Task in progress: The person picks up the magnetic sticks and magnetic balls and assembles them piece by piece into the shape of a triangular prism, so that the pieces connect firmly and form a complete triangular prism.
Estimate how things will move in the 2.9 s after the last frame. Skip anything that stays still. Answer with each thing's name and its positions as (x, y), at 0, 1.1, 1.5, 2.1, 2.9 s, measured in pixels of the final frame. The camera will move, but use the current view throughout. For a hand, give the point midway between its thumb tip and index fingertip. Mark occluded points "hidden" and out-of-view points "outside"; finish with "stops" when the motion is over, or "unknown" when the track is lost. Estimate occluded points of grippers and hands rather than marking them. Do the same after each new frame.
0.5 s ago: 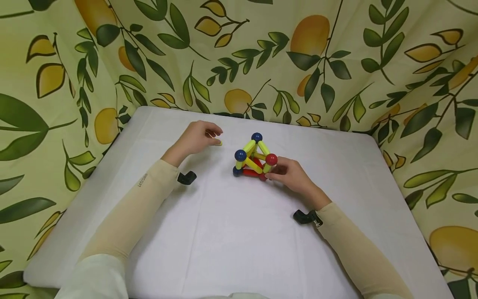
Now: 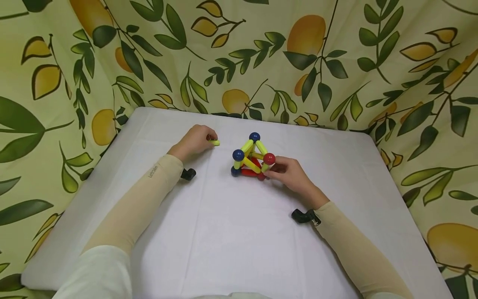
yellow-green magnetic stick: (214, 143) (251, 149) (256, 155) stops
left hand: (216, 143) (255, 151) (258, 159) stops

